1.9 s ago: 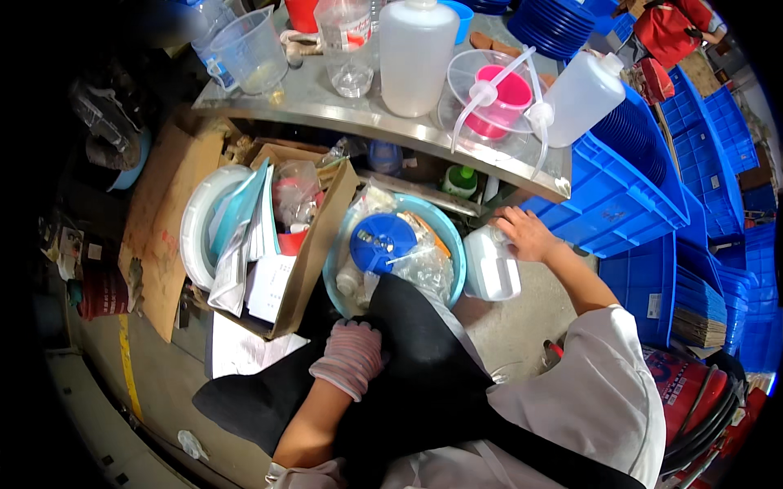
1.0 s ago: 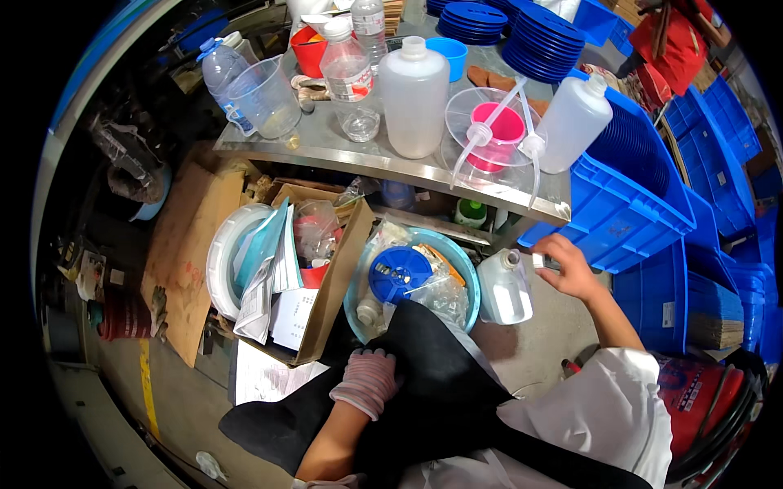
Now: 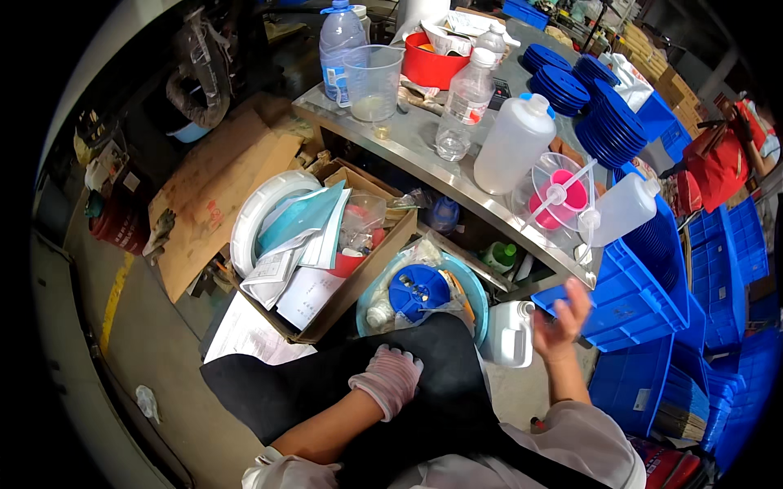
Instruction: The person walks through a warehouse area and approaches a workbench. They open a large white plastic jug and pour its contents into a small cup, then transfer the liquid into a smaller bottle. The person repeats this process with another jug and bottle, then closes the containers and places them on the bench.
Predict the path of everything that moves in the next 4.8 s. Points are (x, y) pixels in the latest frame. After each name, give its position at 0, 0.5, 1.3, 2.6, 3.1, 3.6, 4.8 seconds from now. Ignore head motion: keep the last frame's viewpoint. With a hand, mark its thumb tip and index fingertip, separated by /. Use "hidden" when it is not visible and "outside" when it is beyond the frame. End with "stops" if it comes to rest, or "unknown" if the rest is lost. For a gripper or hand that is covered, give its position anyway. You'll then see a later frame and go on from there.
loose striped work glove: (420, 97) (430, 94) (442, 67) (384, 274) (362, 267) (386, 298) (348, 321)
left hand: (415, 389)/(409, 368) (446, 389)/(457, 362) (452, 390)/(449, 367) (377, 290)/(389, 279) (359, 266)/(358, 253) (386, 286)/(363, 258) (322, 299)/(296, 278)
right hand: (533, 308)/(556, 301) (404, 106)/(412, 92) (429, 73)/(440, 72) (384, 284)/(377, 278) (374, 263)/(368, 245) (393, 255)/(380, 253) (350, 285)/(336, 282)

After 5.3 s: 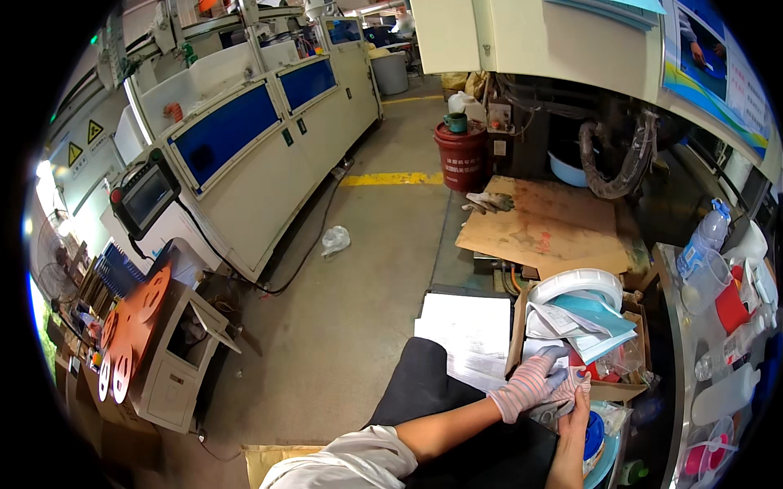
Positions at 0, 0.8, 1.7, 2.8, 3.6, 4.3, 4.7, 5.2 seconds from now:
loose striped work glove: (563, 394) (580, 443) (649, 406) (686, 352) (680, 333) (677, 357) (669, 392) (655, 398)
small clear measuring cup: (685, 318) (685, 318) (685, 318) (685, 318) (683, 332) (680, 346) (680, 384) (673, 389)
left hand: (563, 373)/(567, 351) (613, 395)/(623, 368) (647, 323)/(646, 307) (669, 317)/(672, 301) (683, 313)/(686, 301) (675, 345)/(682, 338) (670, 359)/(676, 348) (660, 362)/(667, 378)
right hand: (582, 386)/(581, 372) (582, 444)/(590, 433) (663, 407)/(665, 404) (705, 339)/(711, 350) (695, 324)/(700, 324) (671, 358)/(696, 349) (673, 392)/(694, 386) (667, 404)/(687, 391)

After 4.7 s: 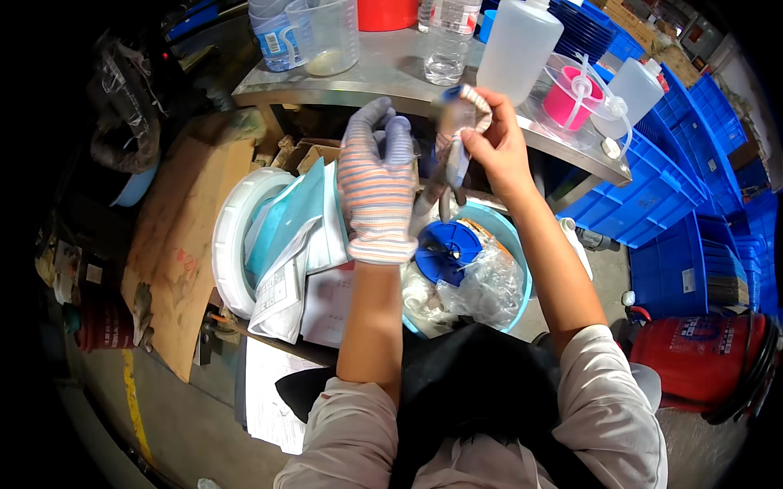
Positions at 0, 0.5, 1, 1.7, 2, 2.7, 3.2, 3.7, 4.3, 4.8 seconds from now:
white plastic jug: (575, 248) (575, 248) (575, 248) (575, 248) (575, 248) (554, 257) (566, 268) (579, 292) (580, 289) (589, 286)
loose striped work glove: (456, 137) (455, 164) (456, 162) (457, 180) (453, 190) (468, 232) (469, 241) (523, 252) (530, 243) (529, 240)
small clear measuring cup: (459, 116) (466, 131) (456, 143) (445, 158) (448, 171) (461, 215) (467, 223) (496, 227) (536, 233) (531, 229)
left hand: (400, 123)/(389, 106) (397, 140)/(428, 134) (453, 164)/(448, 121) (476, 181)/(471, 152) (442, 151)/(476, 145) (455, 216)/(481, 207) (464, 209)/(490, 199) (519, 229)/(525, 216) (539, 252)/(526, 224) (522, 232)/(520, 248)
right hand: (462, 131)/(471, 91) (481, 147)/(475, 105) (481, 156)/(467, 118) (484, 164)/(483, 149) (492, 236)/(490, 230) (568, 267)/(573, 259) (583, 261)/(584, 256) (601, 281)/(600, 255) (592, 264)/(589, 242) (592, 251)/(585, 233)

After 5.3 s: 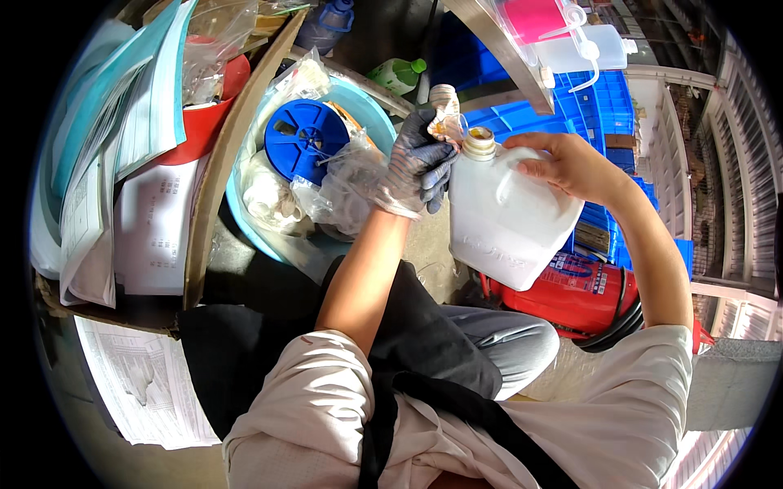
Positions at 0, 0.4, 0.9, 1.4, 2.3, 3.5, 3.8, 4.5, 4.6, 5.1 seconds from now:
white plastic jug: (511, 211) (515, 217) (515, 222) (518, 226) (512, 227) (444, 206) (454, 207) (626, 255) stops
loose striped work glove: (439, 138) (444, 140) (446, 141) (450, 143) (452, 141) (399, 84) (372, 5) outside (579, 2) (602, 23)
small clear measuring cup: (449, 126) (455, 129) (457, 130) (460, 132) (461, 130) (396, 60) outside outside outside (610, 3)
left hand: (449, 152)/(441, 114) (452, 152)/(447, 117) (452, 152)/(450, 115) (454, 151)/(454, 114) (457, 152)/(454, 114) (373, 46)/(396, 34) outside outside outside (604, 0)/outside
right hand: (518, 168)/(506, 146) (521, 168)/(510, 148) (526, 175)/(514, 152) (528, 179)/(516, 155) (533, 182)/(520, 157) (467, 208)/(463, 218) (481, 199)/(489, 194) (596, 41)/outside (599, 37)/outside (619, 31)/outside

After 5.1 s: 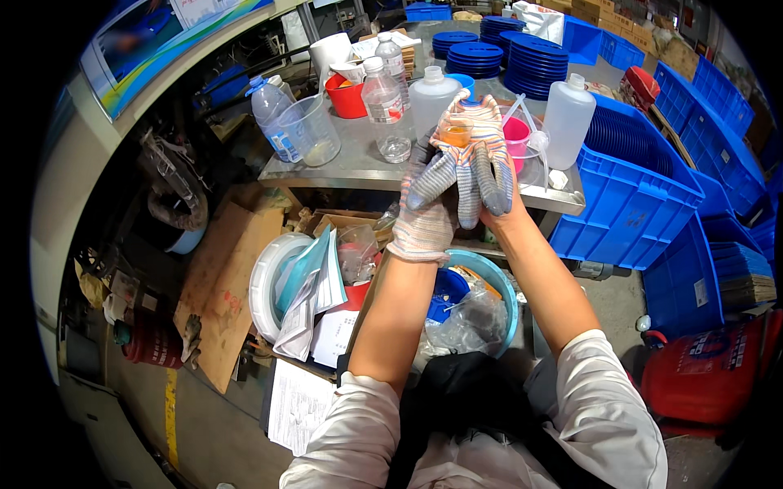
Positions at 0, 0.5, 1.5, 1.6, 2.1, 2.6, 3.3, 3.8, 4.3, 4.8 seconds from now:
loose striped work glove: (469, 149) (484, 138) (505, 65) (508, 61) (480, 60) (467, 54) (460, 47) (448, 42) (436, 44) (429, 56)
small clear measuring cup: (456, 132) (472, 123) (482, 62) (484, 58) (457, 63) (447, 66) (447, 58) (440, 58) hidden hidden
left hand: (437, 150)/(447, 130) (427, 133)/(434, 121) (544, 141)/(505, 84) (539, 132)/(502, 82) (520, 117)/(483, 79) (516, 114)/(476, 78) (512, 106)/(478, 77) (510, 99)/(475, 72) (507, 86)/(489, 67) (502, 92)/(489, 72)
right hand: (478, 141)/(463, 123) (486, 131)/(468, 105) (508, 40)/(479, 45) (492, 45)/(481, 44) (468, 52)/(467, 41) (455, 61)/(453, 54) (449, 64)/(449, 48) (445, 70)/(435, 45) (448, 61)/(429, 38) (447, 51)/(425, 47)

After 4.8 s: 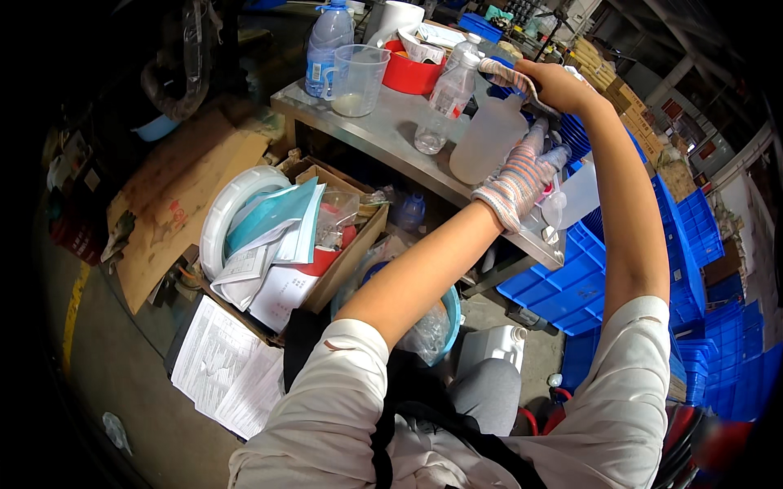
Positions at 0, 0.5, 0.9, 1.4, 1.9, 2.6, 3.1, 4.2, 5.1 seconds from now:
loose striped work glove: (514, 83) (511, 87) (513, 91) (573, 121) (478, 228) (439, 254) (426, 244) (400, 248) (451, 301)
small clear measuring cup: hidden hidden hidden hidden (465, 223) (420, 252) (416, 239) (410, 245) (454, 300)
left hand: (562, 151)/(557, 129) (563, 160)/(552, 131) (548, 190)/(548, 166) (423, 193)/(423, 167) (448, 251)/(444, 205) (431, 270)/(430, 237) (428, 260)/(422, 224) (392, 239)/(402, 235) (458, 317)/(456, 293)
right hand: (531, 90)/(516, 75) (527, 90)/(513, 77) (526, 97)/(519, 78) (566, 114)/(570, 97) (473, 236)/(458, 202) (422, 248)/(405, 240) (424, 247)/(412, 240) (393, 292)/(389, 266) (513, 349)/(523, 334)

